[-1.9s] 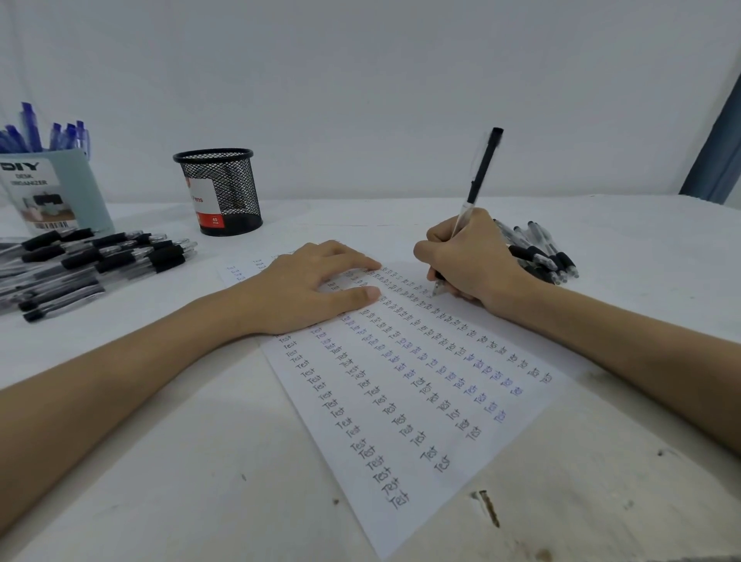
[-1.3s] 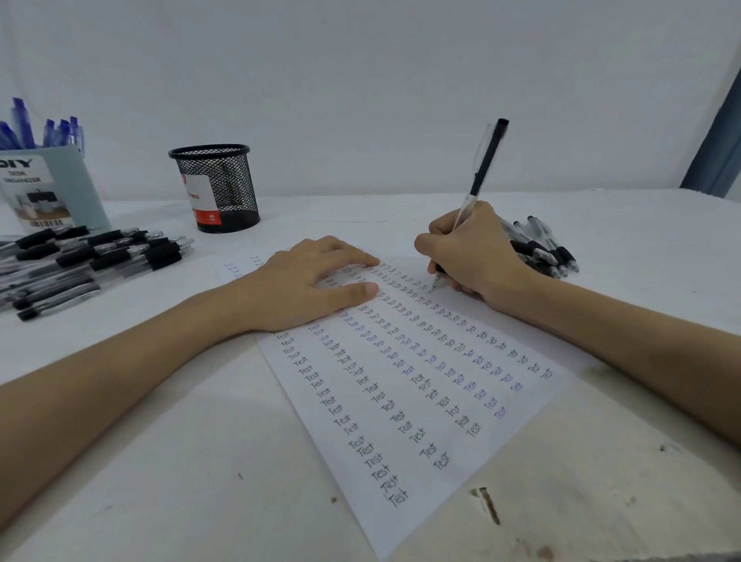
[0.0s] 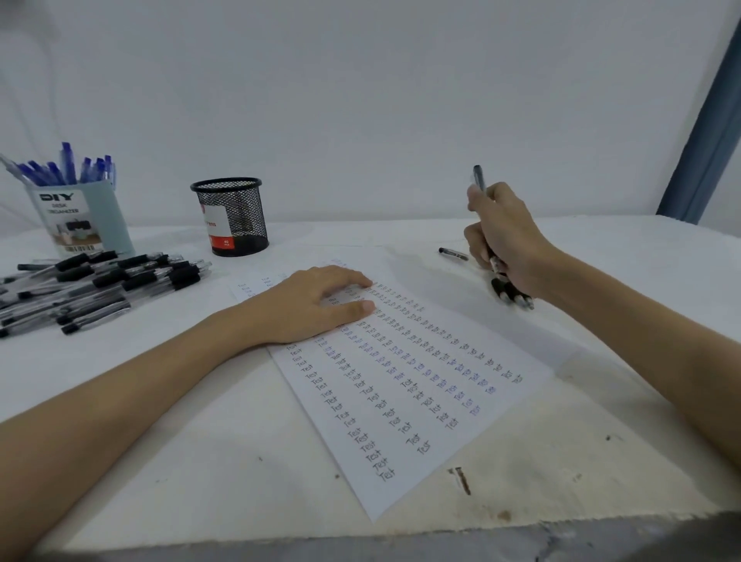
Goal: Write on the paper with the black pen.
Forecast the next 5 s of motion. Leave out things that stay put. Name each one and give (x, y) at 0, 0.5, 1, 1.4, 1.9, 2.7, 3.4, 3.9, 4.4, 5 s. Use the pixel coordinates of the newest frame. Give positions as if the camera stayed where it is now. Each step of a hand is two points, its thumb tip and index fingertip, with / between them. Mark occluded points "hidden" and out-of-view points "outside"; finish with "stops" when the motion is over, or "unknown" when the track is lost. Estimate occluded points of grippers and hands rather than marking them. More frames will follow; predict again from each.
black click pen: (487, 220) (462, 241) (477, 283) (488, 272) hidden hidden hidden hidden hidden hidden
black click pen: hidden hidden hidden hidden hidden (100, 305) (371, 205) (447, 215) (470, 232) (448, 236)
sheet of paper with writing: (391, 362) (391, 362) (380, 358) (365, 362) (343, 343) (343, 343) (343, 343) (384, 362) (385, 368) (381, 360)
left hand: (379, 303)/(379, 282) (372, 303)/(379, 283) (369, 302)/(378, 282) (369, 302)/(370, 284) (62, 350)/(79, 341) outside (245, 310)/(257, 309) (379, 302)/(381, 280) stops
right hand: (471, 187)/(471, 207) (445, 210)/(456, 225) (451, 268)/(470, 268) (458, 252)/(488, 252) (224, 256)/(243, 263) (105, 317)/(79, 311) (368, 128)/(350, 175) (455, 186)/(409, 239) (404, 236)/(420, 264) (418, 280)/(437, 279)

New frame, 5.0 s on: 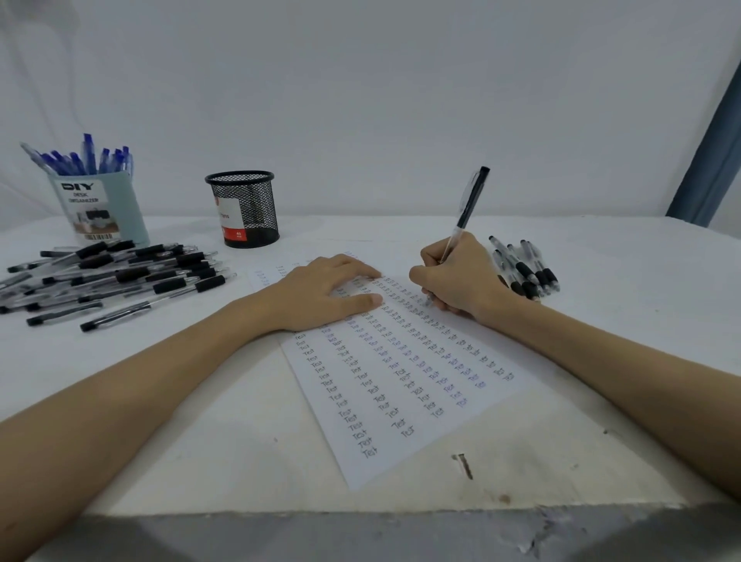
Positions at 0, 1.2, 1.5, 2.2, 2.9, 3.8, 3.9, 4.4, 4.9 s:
black click pen: (456, 234) (452, 233) (455, 233) (454, 248) (463, 240) (448, 261) (469, 281) (501, 275) hidden
left hand: (384, 297)/(385, 276) (381, 295)/(385, 277) (381, 297)/(384, 277) (381, 295)/(384, 278) (381, 294)/(383, 276) (381, 295)/(384, 277) (381, 295)/(383, 278) (378, 295)/(380, 277) (296, 299)/(303, 281)
right hand: (426, 276)/(444, 276) (428, 273)/(446, 272) (429, 273)/(447, 271) (439, 224)/(429, 245) (440, 208)/(425, 232) (450, 271)/(445, 253) (452, 277)/(452, 268) (487, 254)/(511, 261) (389, 227)/(402, 232)

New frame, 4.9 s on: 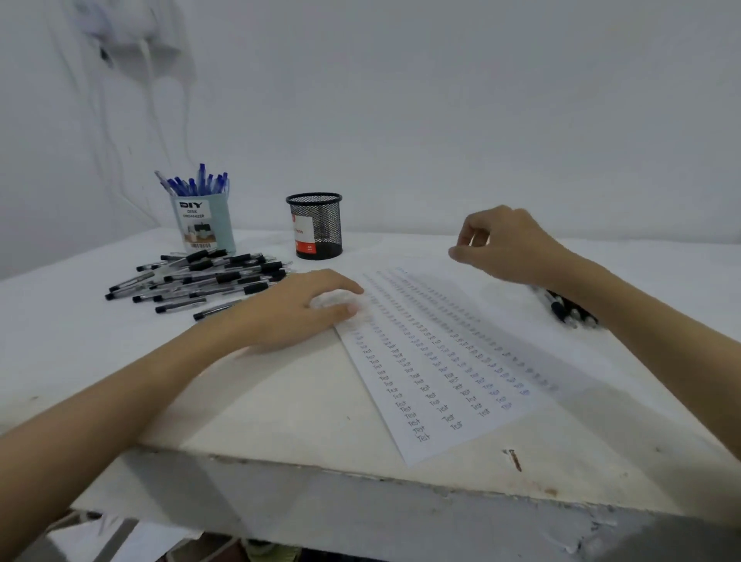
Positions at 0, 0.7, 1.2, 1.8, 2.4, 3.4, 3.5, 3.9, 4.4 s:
black click pen: (229, 305) (236, 298) (390, 214) (542, 243) (515, 257) (520, 261) stops
left hand: (363, 305)/(368, 290) (151, 326)/(169, 319) (284, 304)/(299, 294) (438, 307)/(442, 297) (448, 328)/(447, 290) stops
right hand: (447, 246)/(459, 251) (238, 290)/(217, 288) (348, 158)/(355, 204) (525, 202)/(485, 220) (463, 260)/(471, 286) (481, 301)/(500, 303) (479, 302)/(502, 302) (480, 299)/(506, 298) (481, 297)/(506, 297)

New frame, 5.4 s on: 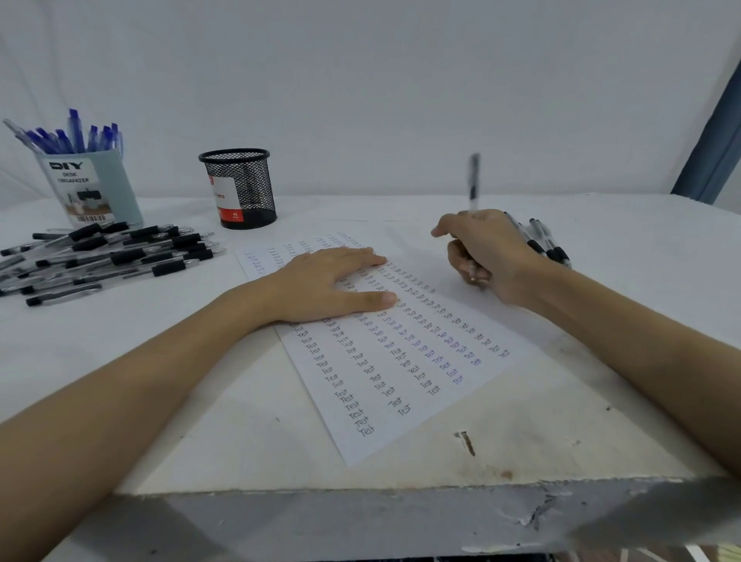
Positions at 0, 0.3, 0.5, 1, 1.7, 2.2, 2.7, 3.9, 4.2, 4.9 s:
black click pen: (475, 216) (465, 224) (459, 233) (478, 237) (530, 240) hidden hidden hidden hidden hidden
black click pen: hidden hidden hidden hidden hidden hidden hidden (456, 193) (467, 183) (482, 212)
left hand: (393, 299)/(391, 258) (397, 301)/(392, 259) (394, 300)/(392, 259) (394, 301)/(392, 259) (392, 294)/(392, 260) (295, 288)/(299, 266) outside/(13, 325) (338, 274)/(345, 274) (370, 270)/(380, 254) (379, 269)/(388, 251)
right hand: (434, 229)/(446, 237) (450, 205)/(448, 225) (442, 220)/(427, 227) (452, 202)/(441, 224) (517, 228)/(518, 224) (394, 199)/(399, 211) (122, 277)/(103, 273) (469, 96)/(459, 172) (471, 167)/(420, 215) (409, 227)/(431, 262)

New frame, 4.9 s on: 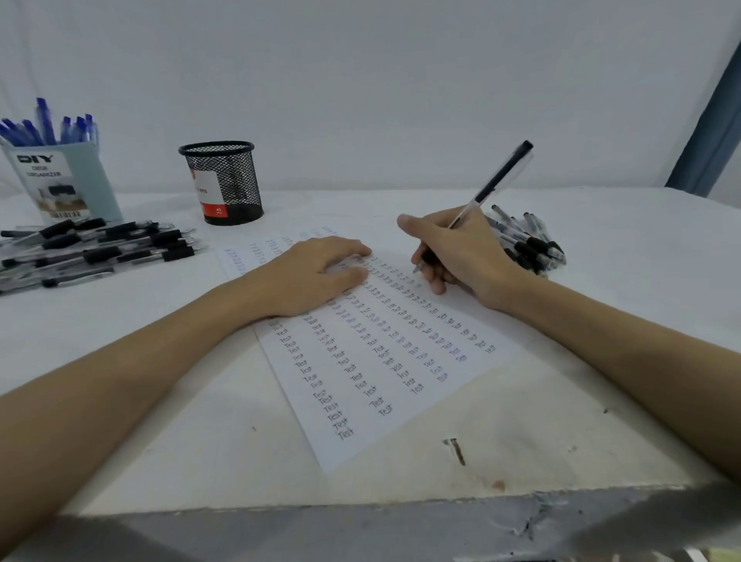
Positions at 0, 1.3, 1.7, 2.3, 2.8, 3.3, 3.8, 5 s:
black click pen: (474, 205) (458, 206) (460, 207) (475, 200) (455, 226) (500, 223) (509, 243) hidden
left hand: (368, 265)/(377, 246) (368, 266)/(377, 247) (367, 267)/(376, 247) (367, 266)/(376, 246) (367, 266)/(374, 253) (367, 266)/(374, 251) (365, 260)/(369, 252) outside/(22, 307)
right hand: (397, 221)/(421, 258) (420, 251)/(443, 251) (422, 251)/(445, 253) (419, 237)/(434, 252) (431, 196)/(417, 217) (487, 220)/(485, 210) (486, 211)/(483, 216) (107, 276)/(89, 272)

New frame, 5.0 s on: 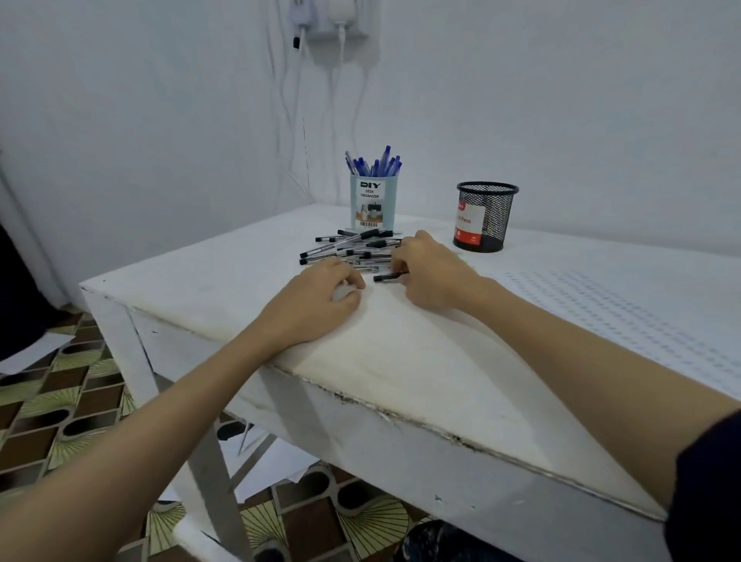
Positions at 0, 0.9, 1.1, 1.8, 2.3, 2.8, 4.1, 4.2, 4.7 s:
black click pen: (399, 276) outside outside outside outside outside outside outside outside
sheet of paper with writing: (614, 324) (614, 324) (637, 382) (629, 391) (636, 391) stops
left hand: (357, 287)/(364, 284) (612, 306)/(610, 309) (627, 300)/(632, 296) (650, 308)/(641, 301) (647, 309)/(641, 302) (641, 307)/(639, 302) stops
right hand: (406, 275)/(394, 270) outside outside (711, 284)/(733, 327) (728, 328)/outside (728, 324)/outside (734, 303)/outside (730, 283)/outside outside

